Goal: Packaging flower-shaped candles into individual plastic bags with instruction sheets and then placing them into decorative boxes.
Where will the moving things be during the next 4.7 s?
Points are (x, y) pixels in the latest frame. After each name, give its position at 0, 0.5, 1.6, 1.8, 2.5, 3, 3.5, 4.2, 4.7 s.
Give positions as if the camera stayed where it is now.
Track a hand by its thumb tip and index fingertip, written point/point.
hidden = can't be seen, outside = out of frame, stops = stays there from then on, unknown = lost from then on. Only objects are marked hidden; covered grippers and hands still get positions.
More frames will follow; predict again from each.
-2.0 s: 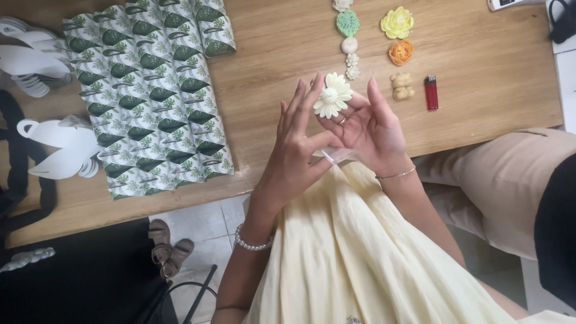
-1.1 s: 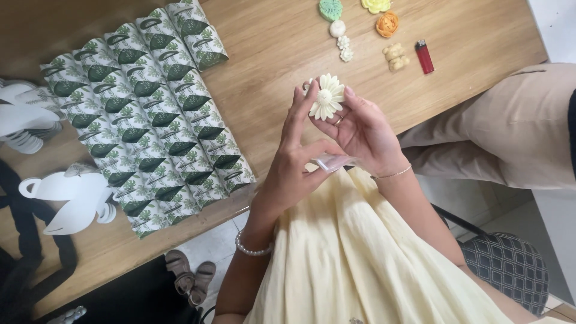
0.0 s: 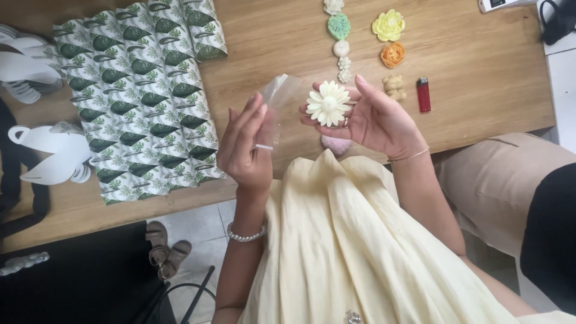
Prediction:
cream daisy-shaped candle: (328, 103) (339, 98) (344, 116) (331, 123) (337, 121) (337, 118) (315, 136) (320, 138) (337, 111)
clear plastic bag with instruction sheet: (275, 108) (316, 111) (320, 119) (316, 126) (315, 124) (315, 139) (306, 124) (294, 108) (321, 109)
left hand: (269, 115)/(263, 106) (328, 148)/(336, 136) (340, 148)/(307, 101) (328, 137)/(303, 92) (303, 145)/(308, 146) (298, 141)/(309, 135) (296, 138)/(299, 127) (310, 141)/(315, 118) (271, 100)/(294, 97)
right hand: (360, 76)/(317, 89) (348, 110)/(326, 94) (326, 133)/(341, 97) (319, 139)/(330, 104) (326, 140)/(335, 104) (323, 133)/(334, 100) (320, 148)/(313, 122) (313, 143)/(315, 127) (345, 118)/(341, 105)

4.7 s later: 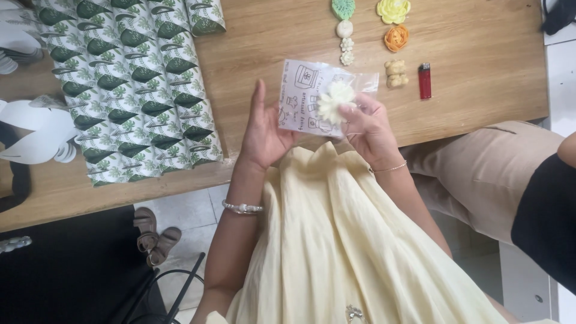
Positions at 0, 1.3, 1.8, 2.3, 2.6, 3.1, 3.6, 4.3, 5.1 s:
cream daisy-shaped candle: (336, 102) (337, 113) (310, 104) (322, 110) (320, 116) (320, 123) (318, 139) (344, 133) (344, 136)
clear plastic bag with instruction sheet: (320, 99) (347, 118) (327, 101) (332, 93) (328, 104) (321, 116) (318, 127) (344, 127) (345, 134)
left hand: (269, 89)/(292, 86) (339, 128)/(341, 116) (328, 114)/(329, 102) (301, 104)/(299, 93) (329, 115)/(301, 54) (314, 109)/(308, 107) (312, 143)/(303, 91) (347, 154)/(339, 104) (349, 155)/(327, 128)
right hand: (344, 108)/(340, 95) (354, 115)/(353, 88) (364, 92)/(339, 87) (359, 93)/(349, 88) (351, 106)/(348, 101) (342, 105)/(346, 94) (334, 111)/(335, 102) (357, 104)/(369, 80) (359, 103)/(352, 98)

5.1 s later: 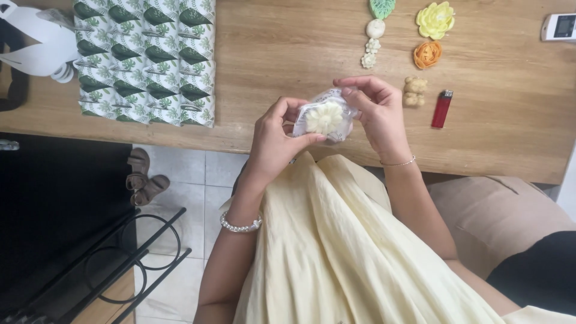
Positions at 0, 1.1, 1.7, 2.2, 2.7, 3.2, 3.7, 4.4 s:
cream daisy-shaped candle: (324, 118) (138, 134) (106, 112) (106, 91) (57, 44) (109, 55) (107, 58) (90, 52)
clear plastic bag with instruction sheet: (325, 116) (136, 134) (103, 112) (107, 91) (60, 43) (109, 52) (107, 55) (90, 50)
green leaf-print folding gift box: (38, 42) (38, 42) (38, 42) (38, 42) (38, 42) (68, 48) (104, 57) (96, 49)
left hand: (323, 137)/(309, 104) (137, 149)/(121, 120) (105, 127)/(95, 113) (111, 102)/(111, 95) (1, 43)/outside (42, 22)/(29, 10) (61, 37)/(43, 17) (84, 50)/(75, 33)
right hand: (348, 89)/(343, 82) (156, 110)/(156, 107) (123, 112)/(120, 96) (123, 83)/(118, 78) (60, 36)/(69, 34) (107, 46)/(113, 40) (102, 47)/(104, 34) (80, 64)/(80, 46)

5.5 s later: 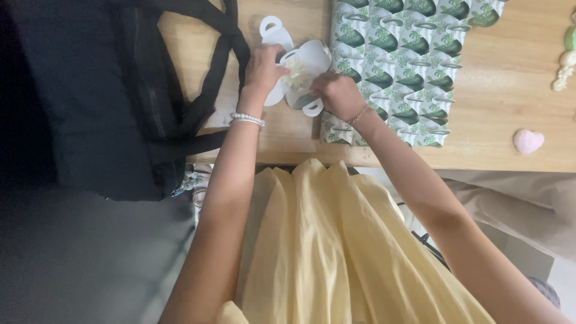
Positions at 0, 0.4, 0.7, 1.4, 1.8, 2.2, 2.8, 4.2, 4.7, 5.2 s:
cream daisy-shaped candle: (296, 74) (295, 69) (326, 75) (410, 90) (467, 100) hidden hidden hidden hidden hidden
clear plastic bag with instruction sheet: (297, 74) (295, 69) (326, 75) (409, 90) (466, 100) hidden hidden hidden hidden hidden
green leaf-print folding gift box: (303, 72) (301, 70) (298, 66) (358, 52) (475, 102) (544, 125) (536, 113) (531, 115) (534, 115) (528, 114)
left hand: (288, 70)/(283, 54) (285, 71)/(291, 40) (281, 71)/(292, 42) (299, 60)/(292, 40) (362, 76)/(357, 61) (509, 124)/(510, 107) (497, 114)/(513, 92) (517, 124)/(528, 105) (511, 125)/(519, 108) (511, 122)/(518, 107)
right hand: (317, 96)/(313, 91) (304, 74)/(307, 68) (303, 67)/(306, 60) (372, 73)/(364, 63) (495, 107)/(500, 101) (555, 131)/(561, 128) (533, 116)/(539, 112) (515, 119)/(527, 106) (521, 122)/(527, 110) (511, 114)/(506, 116)

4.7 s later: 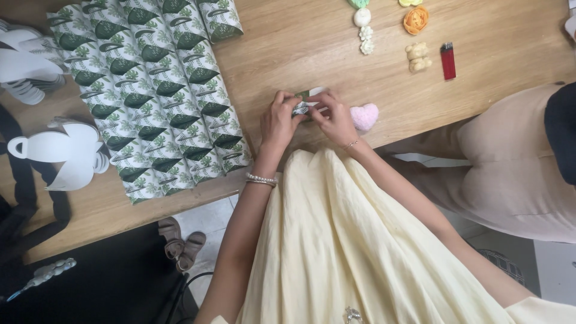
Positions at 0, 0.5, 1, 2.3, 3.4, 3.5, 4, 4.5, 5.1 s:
green leaf-print folding gift box: (306, 103) (309, 101) (304, 104) (298, 107) (296, 108) (296, 109) (296, 112) (272, 105) (226, 65)
left hand: (305, 118)/(301, 98) (303, 116)/(296, 100) (296, 111)/(293, 106) (293, 111)/(291, 105) (287, 116)/(284, 99) (287, 113)/(285, 99) (286, 115)/(276, 103) (267, 156)/(253, 141) (242, 197)/(236, 187)
right hand: (312, 111)/(308, 97) (311, 102)/(312, 104) (324, 106)/(326, 101) (305, 120)/(298, 92) (295, 122)/(292, 97) (295, 121)/(292, 98) (297, 127)/(294, 100) (287, 116)/(271, 88) (237, 81)/(226, 45)

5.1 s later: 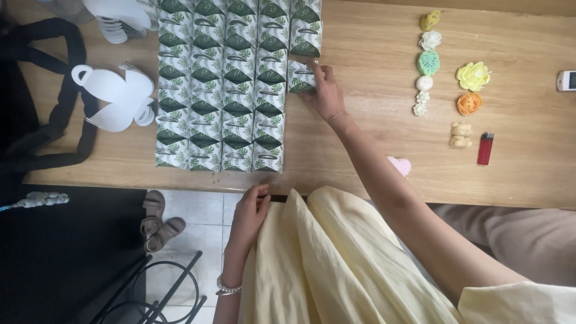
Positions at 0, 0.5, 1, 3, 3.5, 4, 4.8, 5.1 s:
clear plastic bag with instruction sheet: hidden hidden hidden hidden hidden outside (442, 180) (418, 188)
left hand: (268, 197)/(265, 185) (255, 199)/(254, 188) (266, 196)/(270, 184) unknown
right hand: (302, 94)/(310, 60) (303, 95)/(312, 61) (314, 126)/(327, 97) unknown

